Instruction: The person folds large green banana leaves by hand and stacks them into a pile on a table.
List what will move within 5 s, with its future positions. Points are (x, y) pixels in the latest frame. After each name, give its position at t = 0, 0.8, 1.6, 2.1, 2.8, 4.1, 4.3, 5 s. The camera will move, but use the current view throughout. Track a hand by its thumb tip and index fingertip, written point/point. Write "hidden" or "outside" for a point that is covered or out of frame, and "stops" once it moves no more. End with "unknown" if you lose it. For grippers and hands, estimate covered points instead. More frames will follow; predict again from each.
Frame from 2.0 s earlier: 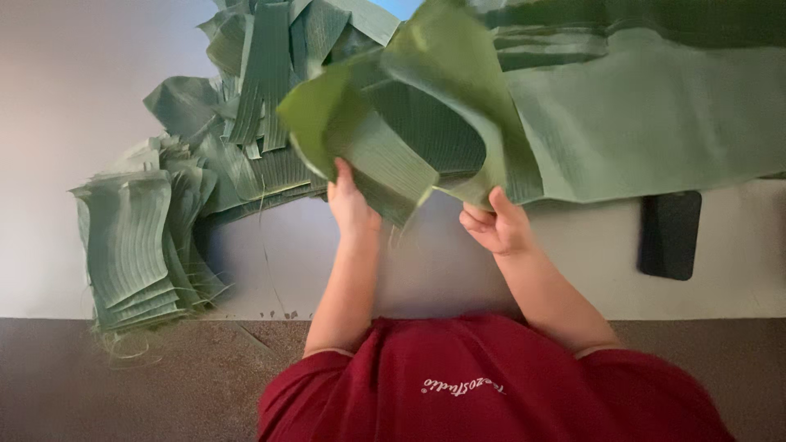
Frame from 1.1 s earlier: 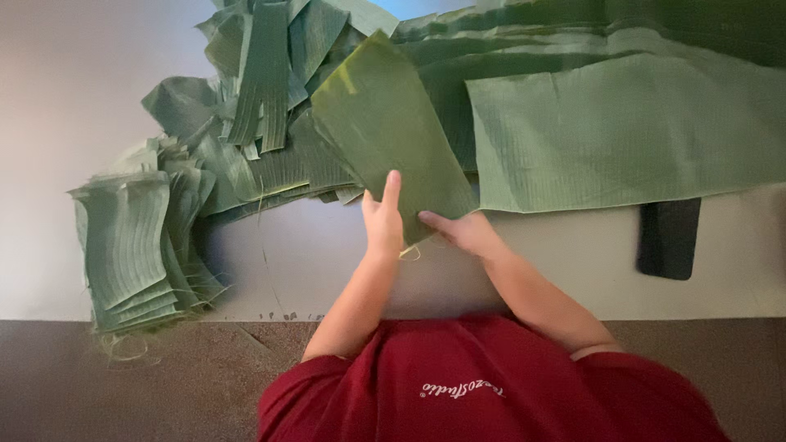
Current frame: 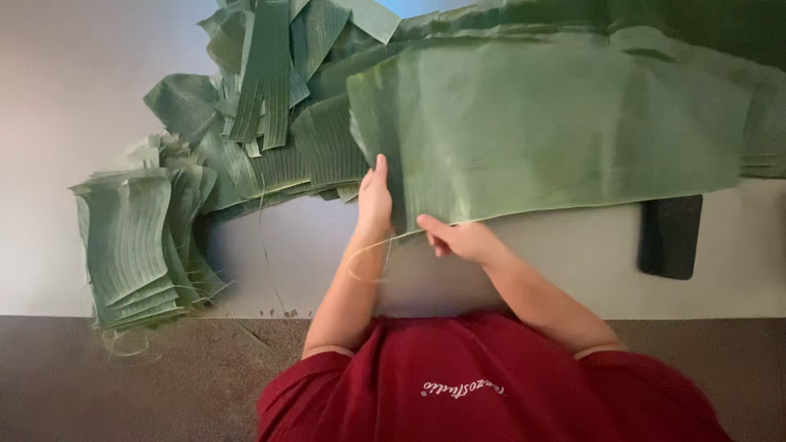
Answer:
long pale green banana leaf: (565, 129) (515, 116) (500, 118) (479, 124) (544, 108) (475, 117) (513, 104) (440, 144)
bunch of torn banana leaf pieces: (375, 129) (382, 184) (364, 138) (346, 128) (318, 114) (389, 159) (334, 137) (351, 139)
left hand: (380, 159)/(389, 161) (375, 166)/(384, 163) (378, 165)/(396, 158) (390, 171)/(397, 166) (309, 141)/(319, 134) (369, 162)/(377, 159) (319, 149)/(332, 138) (394, 178)/(402, 170)
right hand: (424, 219)/(435, 238) (465, 187)/(459, 196) (417, 225)/(421, 229) (457, 189)/(455, 198) (542, 190)/(527, 206) (498, 189)/(488, 196) (549, 204)/(543, 207) (418, 222)/(423, 199)

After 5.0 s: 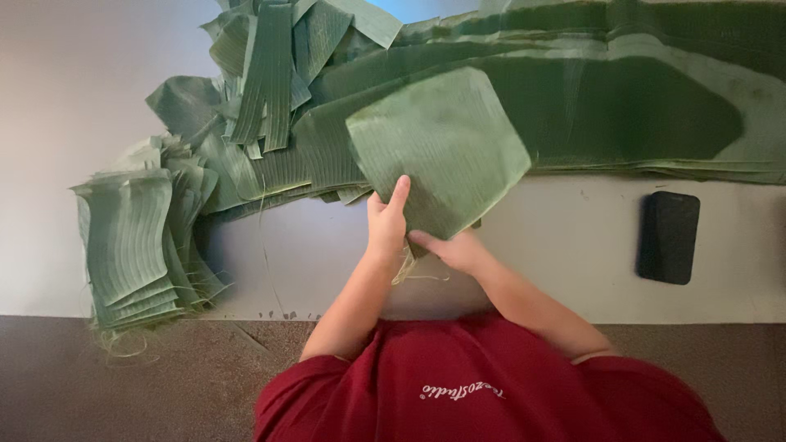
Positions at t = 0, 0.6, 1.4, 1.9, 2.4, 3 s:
long pale green banana leaf: (442, 147) (465, 136) hidden hidden hidden hidden
bunch of torn banana leaf pieces: (352, 141) (367, 142) (392, 144) (452, 169) (466, 94) (480, 43)
left hand: (395, 180)/(403, 172) (357, 166)/(360, 159) (396, 177)/(390, 164) (437, 206)/(437, 189) (410, 187)/(394, 206) (363, 275)/(355, 288)
right hand: (419, 225)/(424, 202) (511, 195)/(490, 218) (439, 212)/(451, 202) (462, 187)/(459, 165) (484, 57)/(500, 61) (511, 1)/(527, 13)

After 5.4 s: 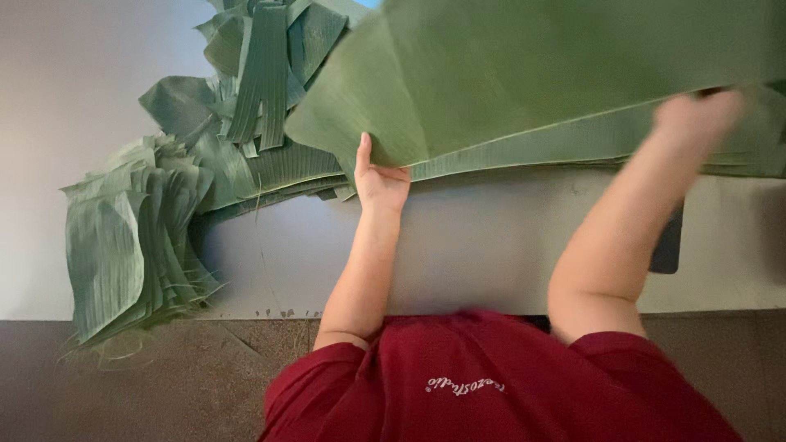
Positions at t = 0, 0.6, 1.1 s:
long glossy green banana leaf: (540, 68) (538, 105) (550, 111)
left hand: (365, 138)/(377, 132) (383, 149)/(379, 143) (387, 150)/(392, 141)
right hand: outside (489, 138)/(487, 136) (443, 162)/(447, 167)

